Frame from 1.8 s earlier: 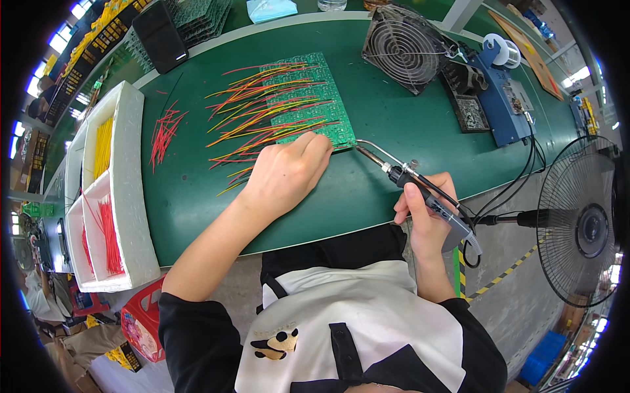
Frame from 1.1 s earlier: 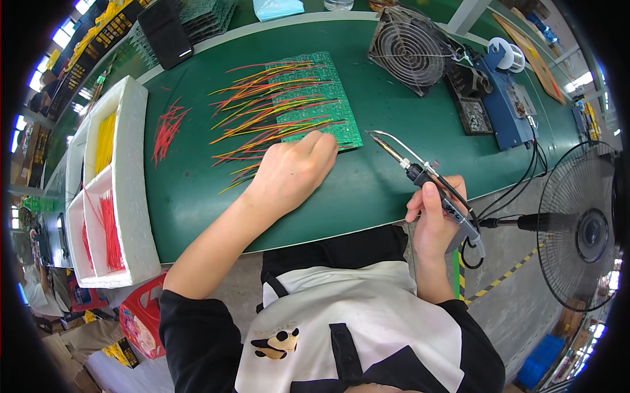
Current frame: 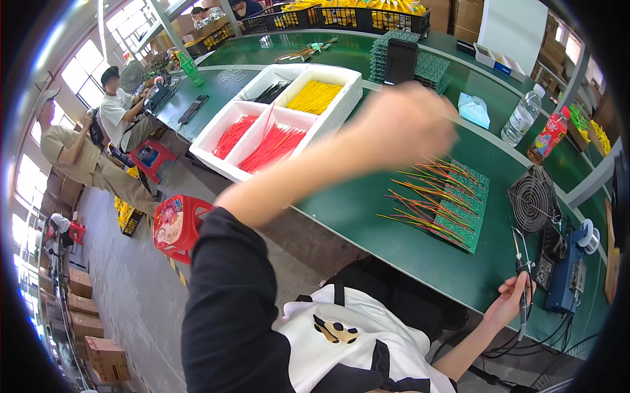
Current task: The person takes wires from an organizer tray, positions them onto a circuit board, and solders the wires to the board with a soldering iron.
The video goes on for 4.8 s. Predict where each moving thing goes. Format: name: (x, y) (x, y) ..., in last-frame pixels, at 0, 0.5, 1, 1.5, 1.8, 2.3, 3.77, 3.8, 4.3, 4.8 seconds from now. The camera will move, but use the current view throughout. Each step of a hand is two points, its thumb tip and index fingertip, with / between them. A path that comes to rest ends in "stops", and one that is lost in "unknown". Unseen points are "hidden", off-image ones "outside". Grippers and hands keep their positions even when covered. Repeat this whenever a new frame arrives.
small bunch of yellow wires: hidden hidden (311, 87) (305, 86) (307, 85) (308, 81) (303, 42) (304, 42) (298, 45) (374, 76)
left hand: (433, 131)/(433, 115) (313, 93)/(311, 91) (312, 85)/(312, 84) (309, 84)/(309, 83) (307, 82)/(309, 80) (308, 77)/(311, 78) (311, 39)/(312, 40) (311, 39)/(313, 40) (302, 36)/(302, 37) (386, 81)/(384, 82)

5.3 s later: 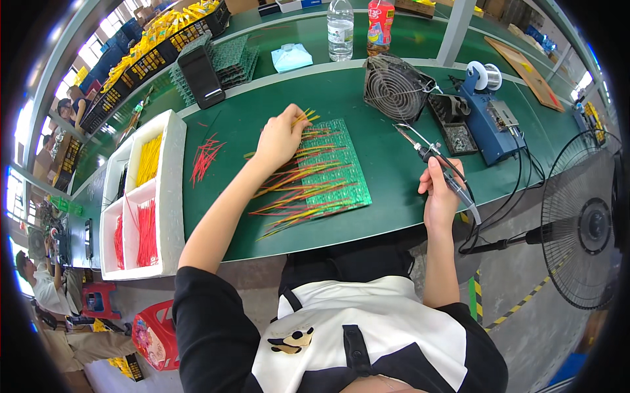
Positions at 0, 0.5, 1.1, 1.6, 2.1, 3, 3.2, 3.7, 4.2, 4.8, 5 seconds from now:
soldering iron with solder feeder: (440, 167) (438, 163) (437, 161) (437, 159) (429, 167) (409, 174) (409, 173) (412, 172) (410, 172) (422, 170) (434, 167)
green circuit board with wires: (331, 167) (338, 188) stops
small bunch of yellow wires: (293, 124) (302, 134) (309, 144) (314, 132) (321, 153) (325, 153) (325, 153) (324, 153) (325, 152) (324, 151) (324, 146)
left hand: (305, 122)/(298, 119) (317, 142)/(312, 141) (322, 146)/(323, 142) (321, 136)/(322, 133) (327, 153)/(330, 147) (329, 155)/(330, 150) (329, 155)/(330, 151) (328, 155)/(330, 151) (328, 154)/(330, 149) (328, 153)/(330, 148) (326, 145)/(329, 138)
right hand: (434, 158)/(436, 163) (431, 155)/(431, 159) (429, 153)/(430, 157) (430, 151)/(432, 156) (424, 160)/(424, 163) (401, 167)/(407, 171) (400, 167)/(406, 172) (407, 165)/(412, 169) (403, 165)/(407, 169) (420, 161)/(420, 166) (434, 160)/(433, 164)

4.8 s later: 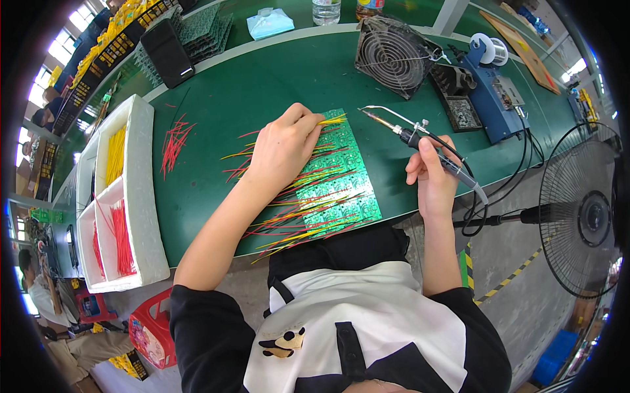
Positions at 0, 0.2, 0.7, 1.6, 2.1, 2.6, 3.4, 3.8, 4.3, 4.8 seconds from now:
soldering iron with solder feeder: (427, 149) (441, 147) (449, 148) (452, 149) (428, 166) (416, 170) (432, 169) (440, 162) (447, 153) (447, 153)
green circuit board with wires: (332, 173) (332, 173) (332, 173) (332, 164) (329, 164) (329, 164) (329, 164) (329, 164) (329, 164) (319, 143)
small bunch of yellow wires: (312, 127) (312, 122) (293, 117) (316, 132) (317, 143) (317, 145) (318, 145) (320, 142) (334, 163) (310, 130)
left hand: (317, 129)/(319, 123) (315, 120)/(318, 112) (309, 114)/(303, 117) (322, 136)/(320, 129) (319, 146)/(323, 139) (322, 147)/(325, 141) (321, 147)/(325, 140) (323, 145)/(323, 140) (334, 166)/(339, 154) (319, 136)/(314, 122)
right hand: (425, 140)/(424, 145) (441, 140)/(439, 143) (448, 138)/(446, 145) (449, 145)/(449, 148) (425, 159)/(429, 163) (411, 165)/(419, 167) (431, 165)/(435, 166) (440, 158)/(441, 160) (447, 146)/(445, 150) (447, 146)/(444, 148)

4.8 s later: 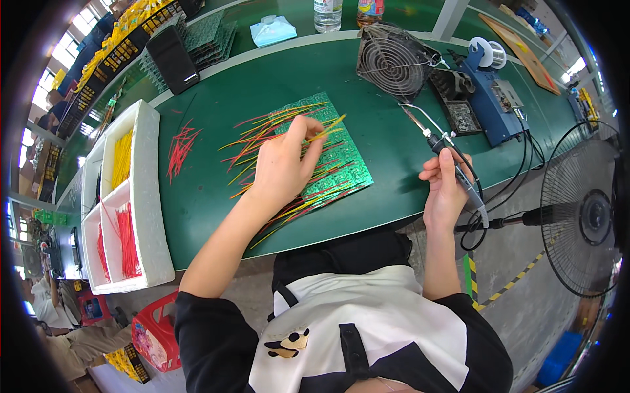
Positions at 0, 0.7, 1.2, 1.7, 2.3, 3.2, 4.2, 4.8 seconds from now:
soldering iron with solder feeder: (448, 157) (437, 159) (418, 168) (410, 172) (407, 173) (411, 171) (455, 161) (455, 158)
small bunch of yellow wires: (315, 136) (310, 137) (319, 141) (320, 141) (319, 141) (321, 140) (330, 138) (326, 141)
left hand: (324, 141)/(319, 128) (319, 142)/(315, 139) (324, 145)/(325, 138) (325, 144)/(325, 138) (325, 146)/(323, 139) (325, 145)/(324, 138) (326, 148)/(329, 141) (326, 147)/(319, 143)
right hand: (447, 150)/(445, 152) (432, 150)/(434, 152) (409, 159)/(417, 162) (401, 166)/(410, 169) (398, 167)/(408, 171) (404, 163)/(412, 167) (454, 153)/(452, 156) (451, 152)/(448, 153)

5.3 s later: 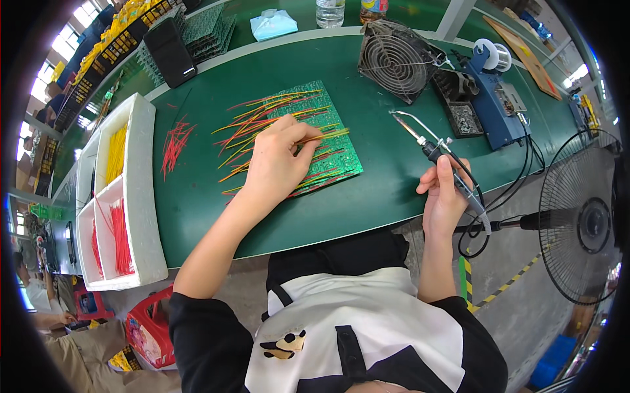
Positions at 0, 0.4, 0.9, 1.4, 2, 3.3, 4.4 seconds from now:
soldering iron with solder feeder: (443, 163) (432, 175) (416, 179) (415, 179) (415, 178) (465, 155) (445, 127)
small bunch of yellow wires: (311, 140) (305, 144) (311, 148) (310, 146) (309, 146) (325, 147) (334, 129)
left hand: (314, 143)/(316, 136) (311, 149)/(311, 146) (312, 150)/(313, 147) (311, 149)/(312, 146) (311, 149)/(312, 145) (319, 154)/(319, 149) (332, 153)/(324, 140)
right hand: (443, 158)/(441, 160) (430, 167)/(432, 174) (409, 173)/(419, 175) (406, 173)/(416, 175) (407, 173)/(416, 174) (466, 154)/(460, 159) (465, 142)/(461, 156)

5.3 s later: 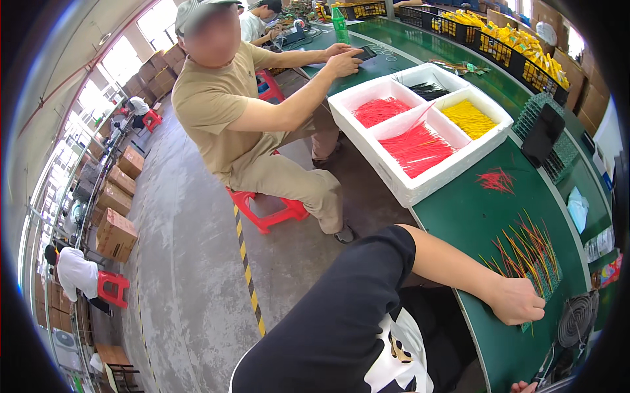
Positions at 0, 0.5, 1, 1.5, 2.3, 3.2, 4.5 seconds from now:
soldering iron with solder feeder: (543, 371) (545, 368) (545, 372) (545, 372) (530, 386) (526, 392) (506, 380)
small bunch of yellow wires: (531, 318) (529, 318) (531, 306) (531, 307) (533, 297) (528, 296) (519, 310)
left hand: (521, 320)/(526, 313) (522, 317)/(526, 308) (522, 308)/(528, 299) (519, 307)/(527, 298) (526, 296)/(532, 290) (524, 293)/(526, 293) (514, 307)/(517, 307)
right hand: (534, 392)/(527, 392) (539, 383)/(528, 392) (538, 385)/(527, 392) (538, 385)/(525, 392) (533, 383)/(529, 385) (532, 384)/(527, 389) (510, 375)/(506, 383)

